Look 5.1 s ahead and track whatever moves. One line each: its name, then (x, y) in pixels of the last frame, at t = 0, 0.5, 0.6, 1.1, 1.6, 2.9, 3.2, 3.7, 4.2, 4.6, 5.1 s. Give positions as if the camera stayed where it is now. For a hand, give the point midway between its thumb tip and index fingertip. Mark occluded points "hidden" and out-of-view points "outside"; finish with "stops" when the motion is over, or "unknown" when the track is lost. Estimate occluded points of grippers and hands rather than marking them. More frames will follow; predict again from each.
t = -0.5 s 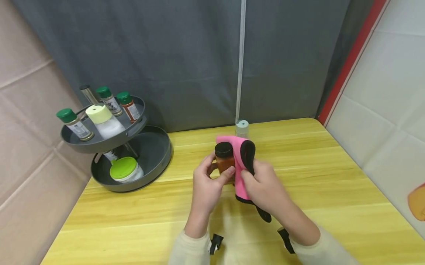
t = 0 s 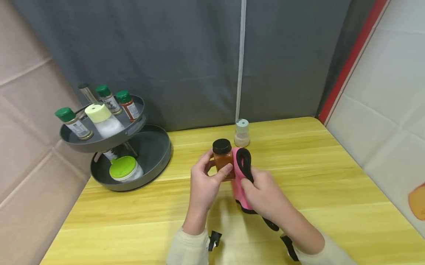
orange spice jar with black lid: (224, 158) (225, 162) (223, 161) (218, 158) (225, 161) (224, 147) (225, 145) (227, 151) (217, 151) (227, 150) (228, 150)
pink cloth with black trim: (240, 177) (236, 156) (236, 160) (235, 182) (239, 160) (238, 167) (239, 168) (241, 162) (246, 159) (241, 150) (242, 156)
left hand: (228, 155) (228, 157) (227, 157) (223, 155) (230, 158) (226, 142) (228, 141) (229, 146) (219, 142) (231, 147) (230, 147)
right hand: (241, 182) (239, 165) (238, 169) (238, 195) (240, 172) (239, 169) (241, 175) (241, 165) (251, 163) (240, 159) (241, 159)

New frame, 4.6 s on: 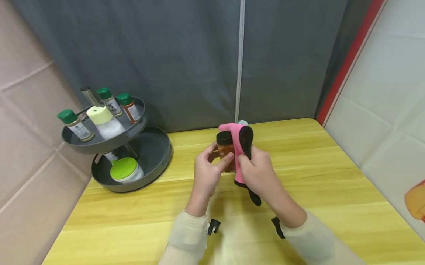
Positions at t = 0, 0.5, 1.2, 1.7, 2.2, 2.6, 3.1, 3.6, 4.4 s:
pink cloth with black trim: (240, 150) (241, 156) (235, 170) (241, 145) (234, 176) (240, 143) (232, 177) (241, 155) (236, 174)
left hand: (230, 147) (229, 148) (224, 147) (231, 150) (227, 149) (230, 155) (222, 150) (229, 154) (222, 151)
right hand: (239, 159) (241, 160) (232, 173) (236, 152) (237, 174) (240, 153) (236, 179) (241, 165) (237, 177)

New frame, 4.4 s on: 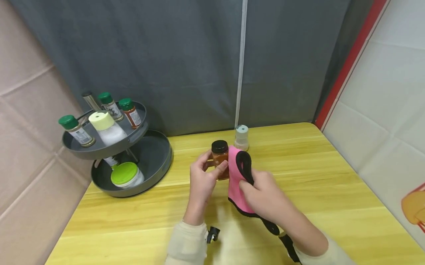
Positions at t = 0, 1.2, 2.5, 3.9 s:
orange spice jar with black lid: (221, 159) (223, 159) (215, 153) (219, 150)
pink cloth with black trim: (238, 180) (239, 183) (247, 174) (241, 176)
left hand: (224, 156) (226, 156) (215, 148) (219, 146)
right hand: (239, 183) (241, 187) (248, 175) (242, 171)

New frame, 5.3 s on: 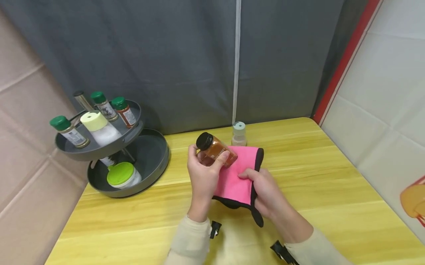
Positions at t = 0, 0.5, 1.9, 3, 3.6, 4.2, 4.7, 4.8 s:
orange spice jar with black lid: (216, 150) (218, 153) (210, 150) (187, 146) (154, 130) hidden hidden hidden
pink cloth with black trim: (238, 174) (242, 167) (239, 178) (244, 167) (249, 173) stops
left hand: (218, 148) (218, 151) (211, 149) (189, 143) (152, 129) unknown
right hand: (237, 170) (241, 163) (240, 172) (249, 165) (253, 170) (253, 173) (252, 171) (253, 169)

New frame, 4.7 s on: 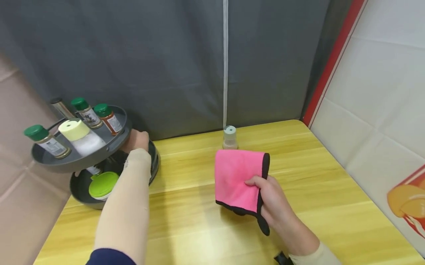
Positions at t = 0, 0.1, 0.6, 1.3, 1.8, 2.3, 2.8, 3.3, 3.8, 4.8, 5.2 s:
pink cloth with black trim: (240, 181) (241, 179) (255, 169) (258, 168) (260, 162) (253, 165) (220, 153) (212, 159) (208, 157) (211, 161) (212, 164)
clear shaker with pale blue lid: (230, 138) (230, 138) (230, 138) (230, 138) (222, 134) (207, 168) (210, 181) (207, 182) (205, 183) hidden hidden
left hand: (132, 127) (137, 127) (220, 119) (230, 135) (221, 127) (207, 154) (218, 168) (213, 174) (215, 174) (211, 182) (210, 183)
right hand: (243, 176) (244, 175) (260, 166) (263, 163) (264, 158) (254, 164) (218, 158) (217, 169) (208, 166) (212, 167) (215, 172)

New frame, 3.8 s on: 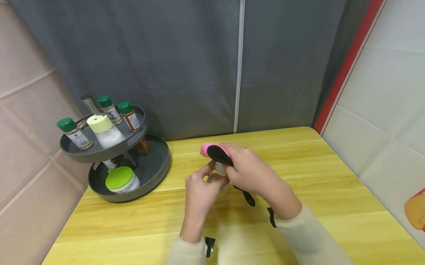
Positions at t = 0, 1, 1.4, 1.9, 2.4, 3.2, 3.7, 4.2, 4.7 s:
pink cloth with black trim: (220, 154) (223, 159) (224, 162) (222, 162) (231, 157) (238, 163) (238, 170) (241, 162) (240, 169)
left hand: (226, 172) (222, 180) (221, 181) (219, 180) (222, 165) (224, 165) (221, 160) stops
right hand: (220, 163) (224, 164) (227, 169) (226, 170) (225, 167) (233, 165) (232, 180) (236, 164) (232, 175)

